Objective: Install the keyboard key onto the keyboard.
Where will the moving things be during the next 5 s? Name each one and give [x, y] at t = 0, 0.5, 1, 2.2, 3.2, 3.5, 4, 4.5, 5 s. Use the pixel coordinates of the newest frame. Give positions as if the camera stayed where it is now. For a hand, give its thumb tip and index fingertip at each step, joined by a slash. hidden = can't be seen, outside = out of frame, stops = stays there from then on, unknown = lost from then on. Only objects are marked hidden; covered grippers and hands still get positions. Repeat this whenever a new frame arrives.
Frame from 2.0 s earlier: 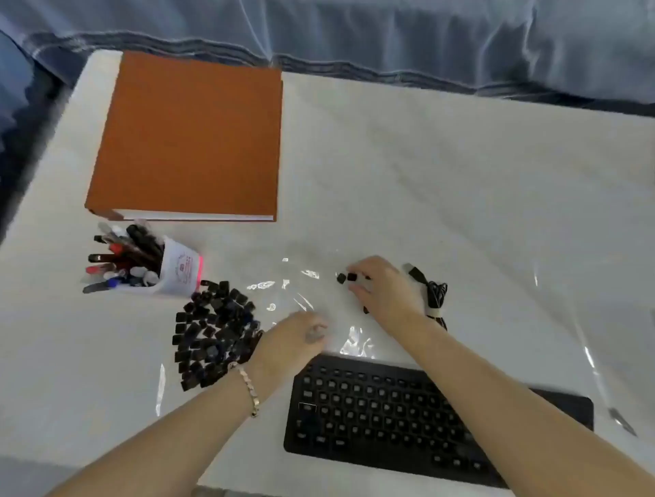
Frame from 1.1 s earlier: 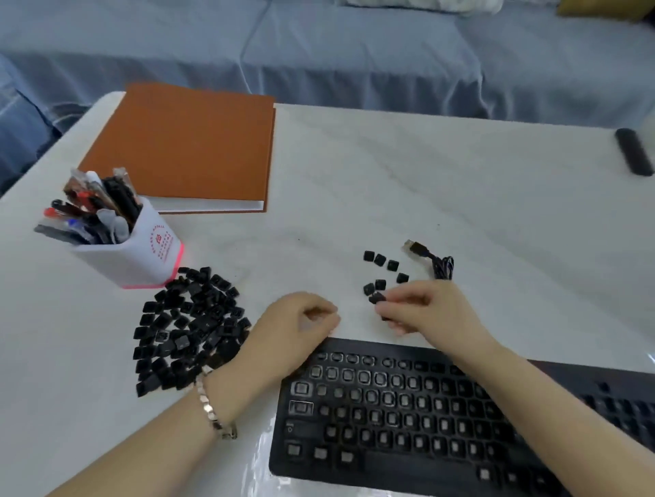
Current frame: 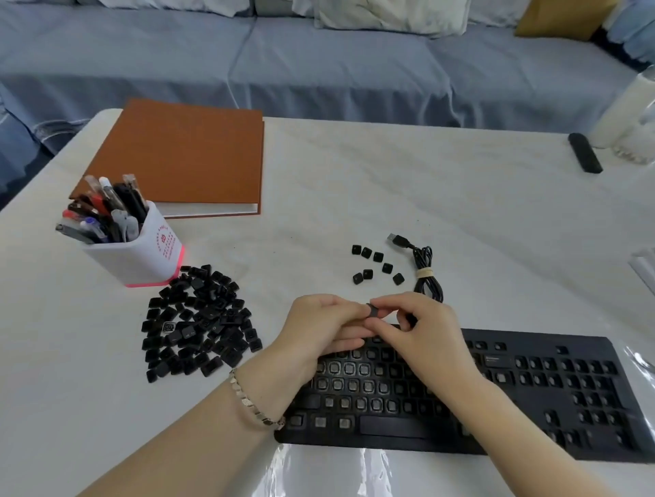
black keyboard: [466, 391] [466, 391] [466, 391] [466, 391] [458, 387] [451, 364] [453, 369] stops
black keycap: [372, 309] [382, 367] [367, 369] [417, 356] hidden hidden hidden [389, 347] [387, 347]
left hand: [370, 308]/[368, 312] [329, 371]/[305, 315] [334, 390]/[295, 322] [367, 358]/[317, 304] [295, 321]/[299, 338] [292, 306]/[295, 322] [298, 310]/[302, 315] [349, 371]/[307, 314] [350, 373]/[305, 312]
right hand: [361, 318]/[364, 304] [375, 377]/[373, 362] [359, 367]/[356, 352] [427, 370]/[415, 351] [459, 315]/[457, 312] [446, 296]/[444, 293] [446, 295]/[445, 291] [385, 352]/[384, 344] [383, 354]/[379, 338]

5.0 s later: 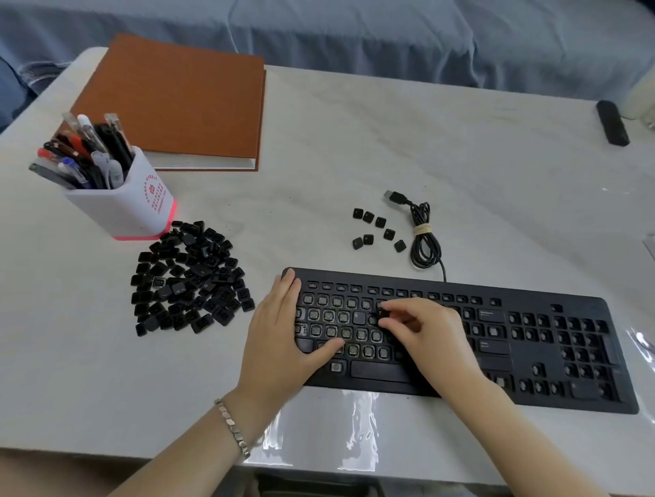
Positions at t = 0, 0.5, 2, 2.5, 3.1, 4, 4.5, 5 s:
black keycap: [358, 213] [358, 213] [359, 210] [375, 196] [434, 288] [390, 320] stops
right hand: [378, 320]/[375, 305] [373, 323]/[369, 309] [355, 212]/[352, 200] [374, 199]/[375, 189] [427, 297]/[425, 282] [384, 323]/[382, 308] [397, 315]/[391, 311] [453, 322]/[424, 295]

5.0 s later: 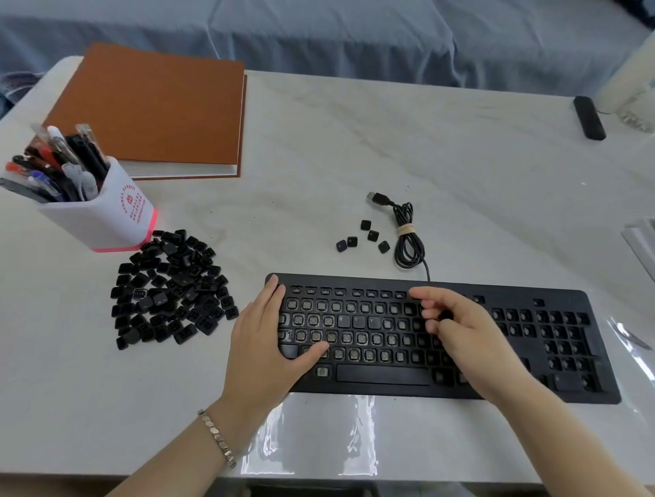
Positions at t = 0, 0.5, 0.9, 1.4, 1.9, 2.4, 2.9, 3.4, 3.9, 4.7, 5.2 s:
black keycap: hidden [405, 313] [411, 313] [400, 319] [390, 323] stops
black keycap: [365, 225] [365, 225] [365, 225] [365, 225] [365, 225] [365, 225] [365, 225] [366, 225] [387, 254] [435, 321] [406, 324]
right hand: [436, 321]/[406, 296] [389, 321]/[393, 297] [403, 322]/[401, 303] [396, 328]/[392, 310] [385, 327]/[377, 312] [389, 325]/[392, 318] [386, 323]/[388, 331] [369, 214]/[368, 219] [373, 232]/[371, 226] [426, 328]/[425, 311] [401, 331]/[397, 315]

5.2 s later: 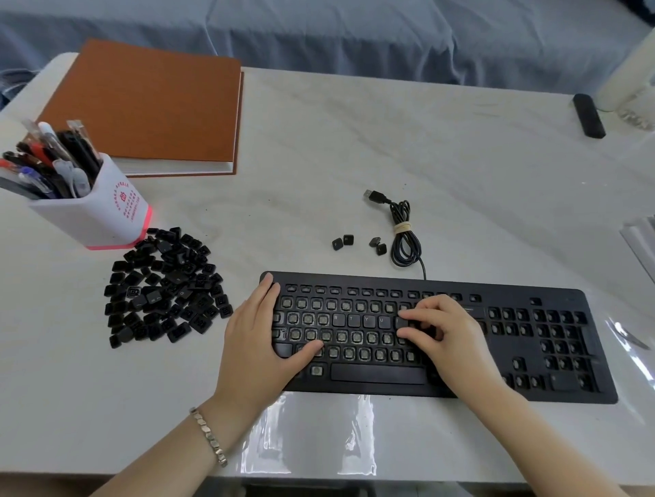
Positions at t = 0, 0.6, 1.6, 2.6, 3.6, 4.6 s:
black keycap: [338, 244] [338, 244] [338, 244] [340, 245] [359, 337] [345, 335]
right hand: [397, 330]/[393, 314] [398, 326]/[398, 313] [403, 324]/[402, 314] [339, 243]/[327, 236] [361, 339]/[357, 330] [342, 339]/[343, 319]

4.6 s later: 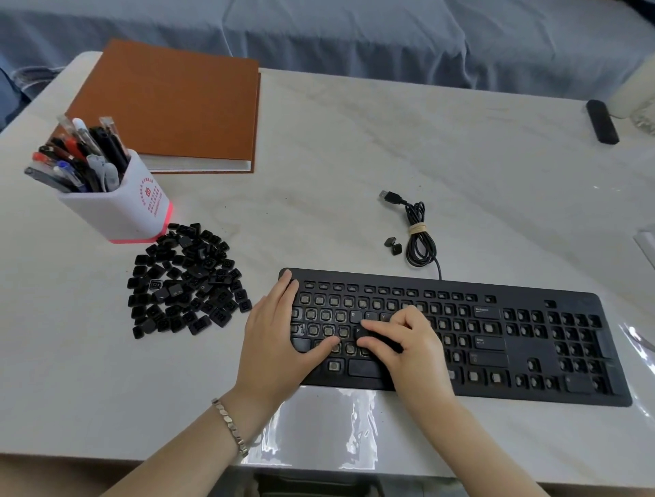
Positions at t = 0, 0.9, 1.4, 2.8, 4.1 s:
black keycap: hidden hidden hidden [421, 326] [397, 341]
left hand: [337, 335]/[298, 278] [331, 342]/[354, 319] [326, 344]/[353, 319] [337, 347]/[360, 334] [358, 333]/[366, 340]
right hand: [359, 336]/[359, 316] [361, 332]/[360, 318] [359, 334]/[358, 320] [407, 333]/[414, 316] [393, 352]/[389, 336]

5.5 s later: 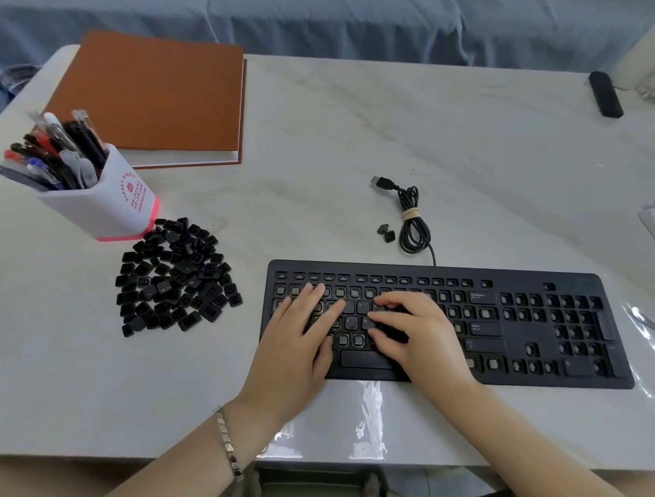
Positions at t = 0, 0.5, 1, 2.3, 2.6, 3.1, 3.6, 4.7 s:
black keycap: [383, 230] [383, 230] [383, 230] [392, 283] [382, 288] [365, 297] [350, 305] hidden
black keycap: [390, 237] [390, 237] [390, 237] [424, 282] [429, 301] [416, 315] [428, 320] [429, 326]
left hand: [326, 334]/[340, 299] [324, 336]/[345, 305] [330, 338]/[366, 319] [388, 279]/[387, 274] [374, 268]/[383, 260] [399, 311]/[401, 314] [360, 307]/[368, 289] [397, 343]/[414, 320]
right hand: [371, 327]/[369, 312] [370, 328]/[367, 314] [398, 281]/[394, 272] [381, 294]/[374, 269] [417, 287]/[411, 267] [404, 328]/[407, 302] [427, 331]/[428, 318] [414, 332]/[411, 323]

